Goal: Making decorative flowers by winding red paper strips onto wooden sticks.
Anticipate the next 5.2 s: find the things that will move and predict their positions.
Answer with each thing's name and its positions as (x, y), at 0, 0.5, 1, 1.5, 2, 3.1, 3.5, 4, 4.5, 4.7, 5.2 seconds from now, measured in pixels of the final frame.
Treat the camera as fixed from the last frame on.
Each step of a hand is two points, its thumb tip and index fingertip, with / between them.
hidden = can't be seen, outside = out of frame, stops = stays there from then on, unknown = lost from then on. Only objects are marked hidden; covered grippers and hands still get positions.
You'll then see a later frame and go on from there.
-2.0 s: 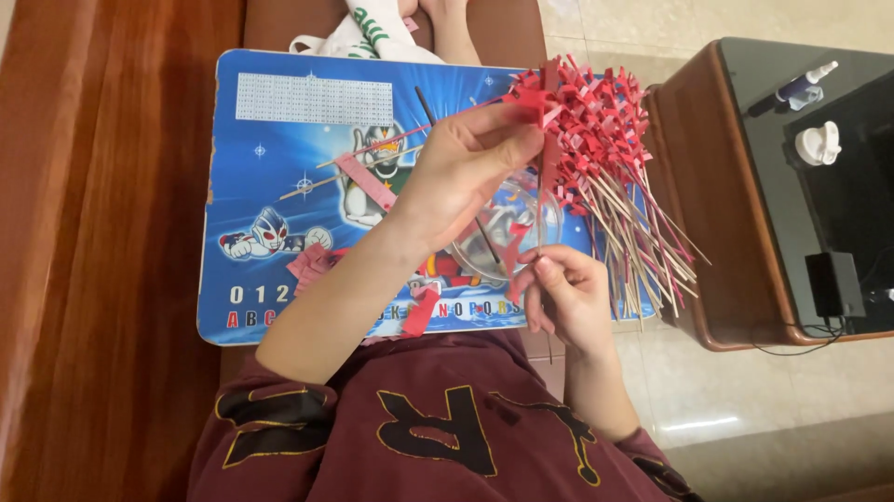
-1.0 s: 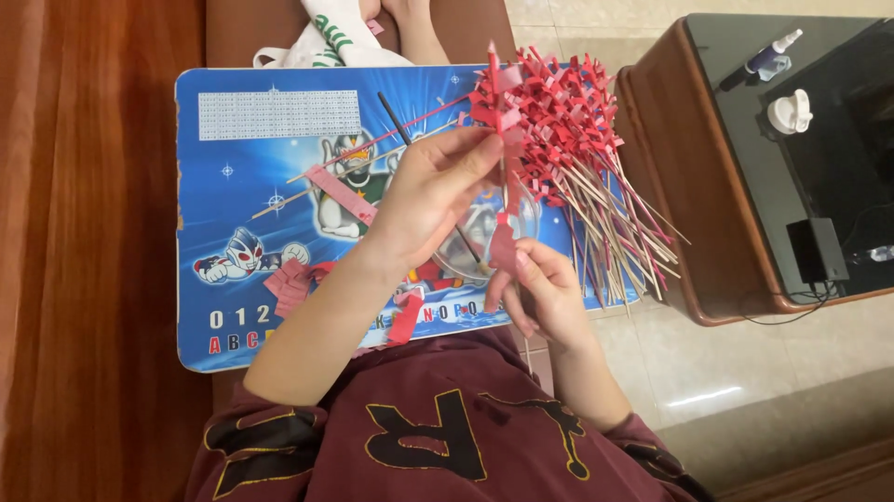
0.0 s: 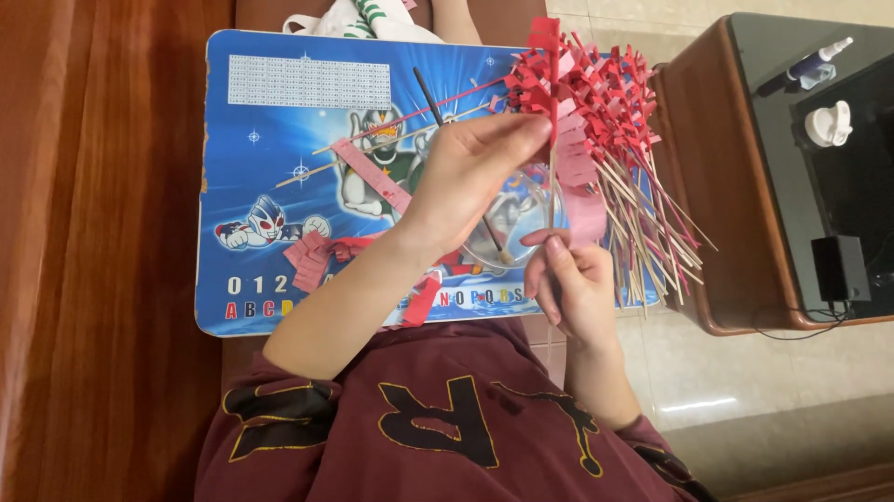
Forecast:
wooden stick wound with red fringed paper: (553, 146) (556, 149) (557, 149) (554, 141) (556, 143) (545, 157) (498, 143) (492, 144) (506, 148) (497, 141) (501, 139)
left hand: (530, 133)/(551, 119) (538, 148)/(564, 137) (532, 146)/(560, 144) (546, 160)/(554, 128) (545, 174)/(565, 160) (538, 186)/(556, 180) (492, 147)/(502, 141) (492, 145)/(497, 142) (502, 150)/(507, 147) (498, 144)/(502, 137) (498, 140)/(510, 132)
right hand: (560, 239)/(528, 242) (562, 252)/(532, 243) (574, 243)/(540, 247) (569, 235)/(545, 226) (573, 231)/(545, 230) (571, 226)/(543, 237) (527, 212)/(521, 215) (568, 197)/(543, 201) (557, 196)/(533, 188) (556, 202)/(532, 191) (526, 212)/(531, 199)

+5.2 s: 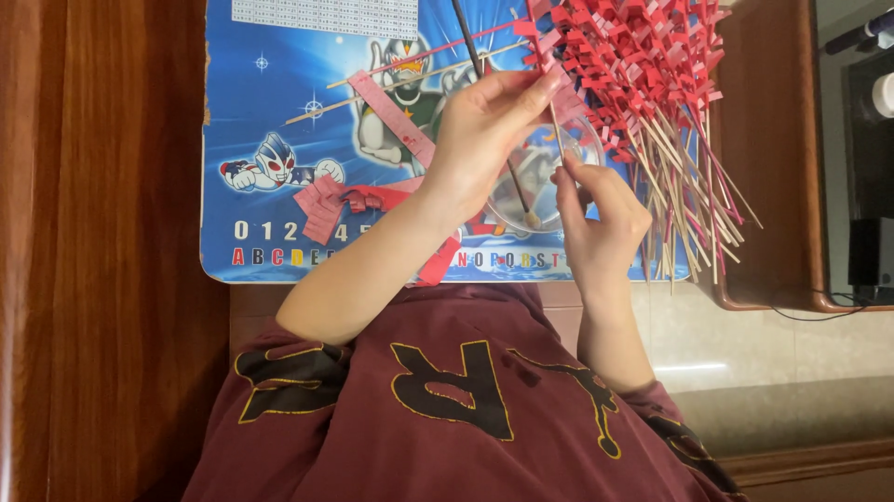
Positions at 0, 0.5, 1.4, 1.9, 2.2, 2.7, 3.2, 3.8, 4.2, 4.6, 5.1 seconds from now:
wooden stick wound with red fringed paper: (546, 84) (576, 88) (591, 107) (592, 100) (570, 78) (558, 66) (542, 48) (550, 58) (571, 58) (580, 89) (739, 98)
left hand: (544, 85)/(557, 76) (560, 107)/(583, 98) (588, 157)/(606, 147) (585, 140)/(604, 133) (568, 143)/(585, 147) (567, 168)/(587, 170) (556, 146)/(572, 145) (568, 194)/(580, 187) (569, 175)/(578, 170) (570, 207)/(587, 197) (510, 129)/(539, 124)
right hand: (562, 172)/(571, 158) (578, 172)/(575, 155) (607, 186)/(574, 185) (589, 183)/(562, 177) (579, 189)/(548, 195) (585, 213)/(553, 232) (565, 199)/(539, 188) (585, 229)/(553, 244) (552, 209)/(558, 196) (576, 225)/(558, 223) (756, 173)/(764, 168)

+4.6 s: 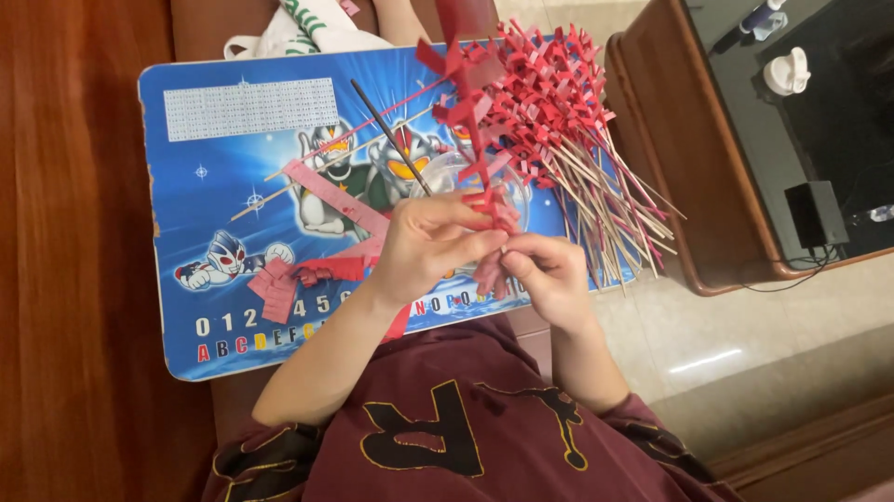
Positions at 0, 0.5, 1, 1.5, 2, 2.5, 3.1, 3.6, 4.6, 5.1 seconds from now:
wooden stick wound with red fringed paper: (475, 139) (618, 116) (593, 124) (591, 130) hidden hidden hidden hidden hidden hidden
thin red-sided wooden stick: (360, 127) (360, 127) (360, 127) (360, 127) (360, 127) (370, 112) (293, 66) (612, 67) (645, 178) (614, 160)
left hand: (489, 240)/(500, 229) (423, 185)/(451, 174) (423, 188)/(454, 180) (423, 190)/(454, 184) (355, 114)/(361, 107) (352, 130)/(344, 129) (286, 95)/(275, 95) (445, 168)/(440, 156) (309, 176)/(298, 139) (341, 202)/(338, 197)
right hand: (509, 252)/(494, 254) (651, 175)/(657, 168) (613, 165)/(620, 160) (612, 175)/(616, 167) (671, 175)/(669, 160) (647, 177)/(647, 163) (627, 182)/(630, 168) (603, 164)/(592, 143) (743, 190)/(704, 198) (698, 187)/(669, 178)

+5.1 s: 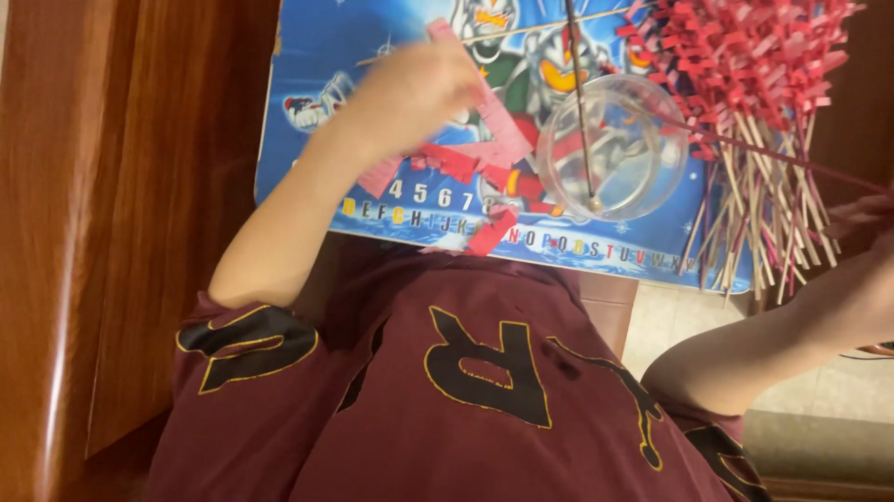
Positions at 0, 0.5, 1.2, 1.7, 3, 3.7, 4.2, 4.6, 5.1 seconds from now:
thin red-sided wooden stick: (803, 163) (781, 150) (819, 218) outside (711, 45) (766, 50) (767, 60) (819, 62) (882, 89)
red and pink fringed paper strip: (447, 162) (438, 137) (423, 99) (468, 63) outside (678, 28) (689, 42) (709, 34) (704, 28)
left hand: (476, 100)/(474, 93) (487, 176)/(498, 167) (412, 55)/(436, 44) (484, 7)/outside outside outside outside outside outside
right hand: outside/(869, 209) (859, 192)/(851, 178) (830, 224)/(800, 217) (767, 218)/(780, 211) (677, 206)/(690, 171) (650, 207)/(667, 174) (642, 208)/(656, 175) (634, 208)/(652, 176) (627, 214)/(643, 183)

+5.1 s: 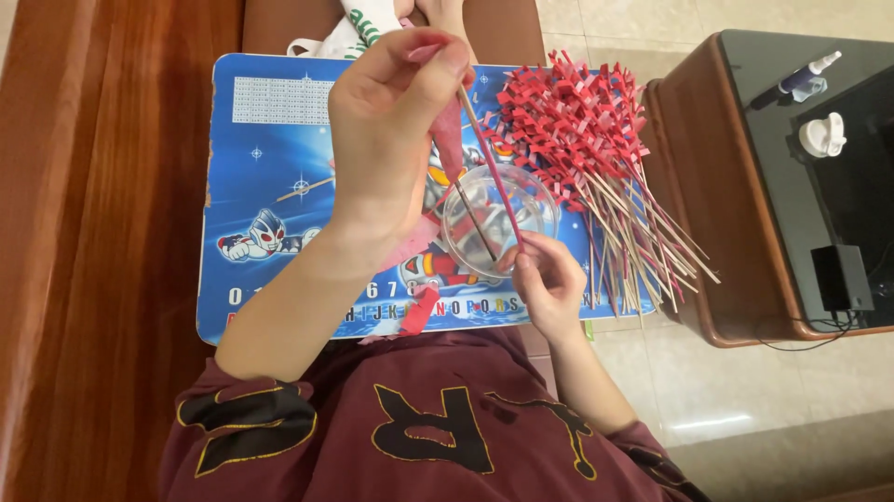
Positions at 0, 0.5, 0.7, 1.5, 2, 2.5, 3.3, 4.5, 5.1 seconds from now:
thin red-sided wooden stick: (489, 158) (491, 164) (496, 161) (499, 137) (495, 136) (469, 163) (464, 167) (490, 192) (464, 177)
red and pink fringed paper strip: (447, 137) (453, 150) (459, 151) (456, 120) (451, 126) (439, 136) (449, 117) (505, 130) (450, 125)
left hand: (450, 61)/(456, 51) (477, 70)/(458, 68) (476, 73)/(466, 61) (450, 60)/(466, 30) (443, 60)/(448, 25) (416, 67)/(403, 14) (437, 96)/outside (461, 107)/(468, 85) (397, 81)/(409, 53)
right hand: (521, 261)/(523, 234) (521, 252)/(525, 229) (525, 249)/(532, 227) (529, 248)/(520, 232) (531, 250)/(527, 233) (517, 249)/(519, 228) (519, 256)/(524, 238) (522, 180)/(519, 160) (517, 252)/(499, 266)

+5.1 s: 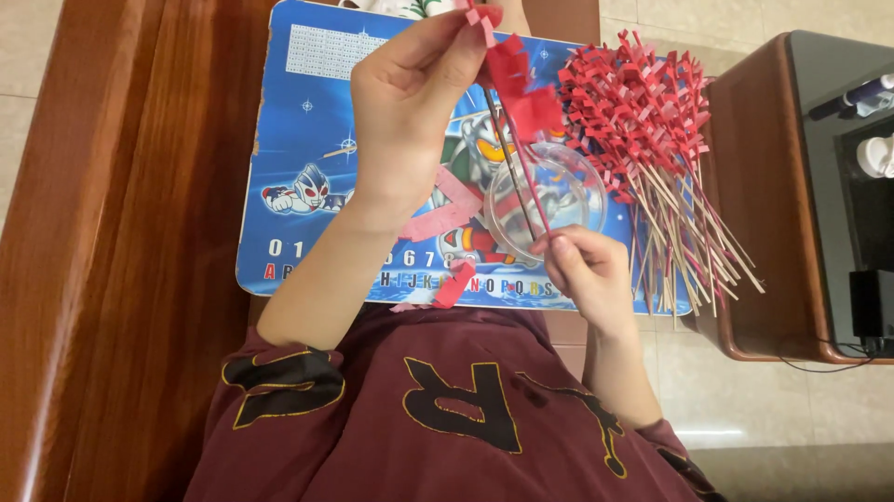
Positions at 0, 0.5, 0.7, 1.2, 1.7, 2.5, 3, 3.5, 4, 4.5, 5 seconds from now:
thin red-sided wooden stick: (520, 153) (533, 131) (532, 133) (539, 132) (541, 135) (532, 152) (539, 149) (543, 152) (545, 150) (539, 150) (536, 154)
red and pink fringed paper strip: (521, 95) (494, 103) (493, 102) (511, 104) (512, 126) (535, 99) (544, 103) (540, 154) (513, 122) (512, 152) (513, 156)
left hand: (473, 40)/(488, 10) (496, 54)/(519, 31) (510, 64)/(513, 22) (522, 85)/(519, 22) (519, 90)/(509, 21) (509, 101)/(508, 77) (519, 111)/(521, 83) (528, 126)/(531, 102) (528, 133)/(531, 110) (515, 130)/(527, 109) (518, 130)/(520, 106)
right hand: (558, 239)/(536, 251) (556, 231)/(546, 229) (552, 231)/(549, 228) (553, 230)/(558, 226) (567, 227)/(569, 220) (557, 228)/(565, 216) (571, 224)/(572, 213) (567, 225)/(570, 211) (566, 223)/(573, 209) (557, 232)/(562, 220) (559, 223)/(570, 212)

